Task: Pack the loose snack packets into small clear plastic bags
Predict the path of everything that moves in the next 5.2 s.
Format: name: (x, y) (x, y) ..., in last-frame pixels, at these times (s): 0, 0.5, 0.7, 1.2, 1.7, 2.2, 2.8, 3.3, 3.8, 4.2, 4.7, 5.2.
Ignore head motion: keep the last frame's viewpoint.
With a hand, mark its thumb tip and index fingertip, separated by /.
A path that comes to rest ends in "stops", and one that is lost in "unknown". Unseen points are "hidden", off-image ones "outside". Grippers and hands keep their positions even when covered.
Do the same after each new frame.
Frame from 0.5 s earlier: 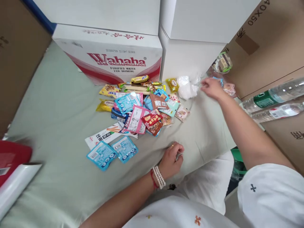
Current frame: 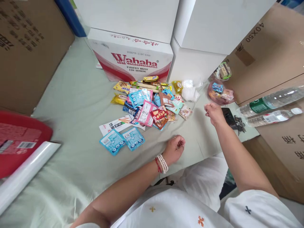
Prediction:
small clear plastic bag: (191, 94) (189, 96) (193, 99) (185, 130) (186, 130) (195, 130) (194, 136) (198, 145) (189, 143) (190, 143) (185, 137) (186, 127)
left hand: (183, 145)/(184, 145) (182, 147)/(185, 147) (182, 147)/(185, 147) (185, 138)/(182, 133) (181, 137)/(176, 134) (185, 139)/(181, 139) (185, 139)/(182, 140) (190, 150)/(187, 141) (186, 146)/(185, 147) (175, 129)/(171, 127) (174, 126)/(169, 126) (180, 134)/(177, 132)
right hand: (205, 105)/(204, 106) (195, 98)/(193, 99) (197, 101)/(198, 103) (194, 139)/(194, 140) (188, 135)/(187, 134) (206, 125)/(209, 127) (205, 138)/(206, 138) (206, 138)/(207, 139) (191, 145)/(193, 140) (208, 149)/(209, 148) (184, 141)/(181, 137) (196, 132)/(198, 134)

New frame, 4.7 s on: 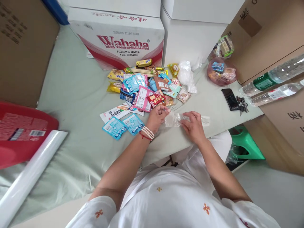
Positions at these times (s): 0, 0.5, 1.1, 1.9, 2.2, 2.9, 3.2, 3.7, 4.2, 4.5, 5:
small clear plastic bag: (183, 120) (183, 109) (178, 104) (175, 120) (180, 122) (176, 129) (175, 137) (179, 130) (179, 132) stops
red snack packets: (156, 99) (156, 99) (156, 99) (156, 99) (156, 99) (156, 99) (155, 101) (159, 99) (163, 97) (178, 116) (170, 128)
left hand: (171, 109)/(167, 110) (178, 116)/(175, 115) (177, 113)/(173, 116) (147, 120)/(142, 119) (161, 131)/(164, 124) (162, 141)/(157, 140) (162, 153)/(158, 140) (166, 154)/(161, 142) (167, 156)/(161, 144) (166, 146)/(158, 143) (156, 147)/(160, 132)
right hand: (183, 123)/(180, 120) (193, 112)/(195, 114) (181, 115)/(183, 116) (193, 121)/(193, 125) (197, 122)/(196, 126) (182, 141)/(177, 143) (160, 104)/(152, 93) (155, 98)/(160, 96) (161, 101)/(165, 96) (177, 121)/(175, 116) (172, 135)/(166, 124)

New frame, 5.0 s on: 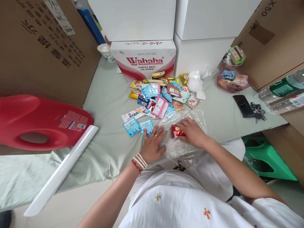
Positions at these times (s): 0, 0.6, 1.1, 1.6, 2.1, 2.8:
snack packet wrapped in clear plastic: (241, 80) (241, 80) (241, 80) (241, 80) (241, 78) (237, 63)
small clear plastic bag: (186, 136) (187, 139) (186, 138) (182, 130) (185, 127) (185, 127)
red snack packets: (178, 131) (182, 136) stops
pink plastic bowl of snacks: (232, 80) (232, 80) (232, 80) (232, 80) (232, 79) (230, 67)
left hand: (164, 147)/(168, 133) (162, 153)/(173, 144) (168, 159)/(170, 142) (163, 129)/(163, 134) stops
right hand: (179, 137)/(174, 126) (185, 148)/(180, 129) (197, 150)/(192, 149) (194, 128)/(199, 133) (227, 92)/(232, 84) (231, 74)/(231, 74)

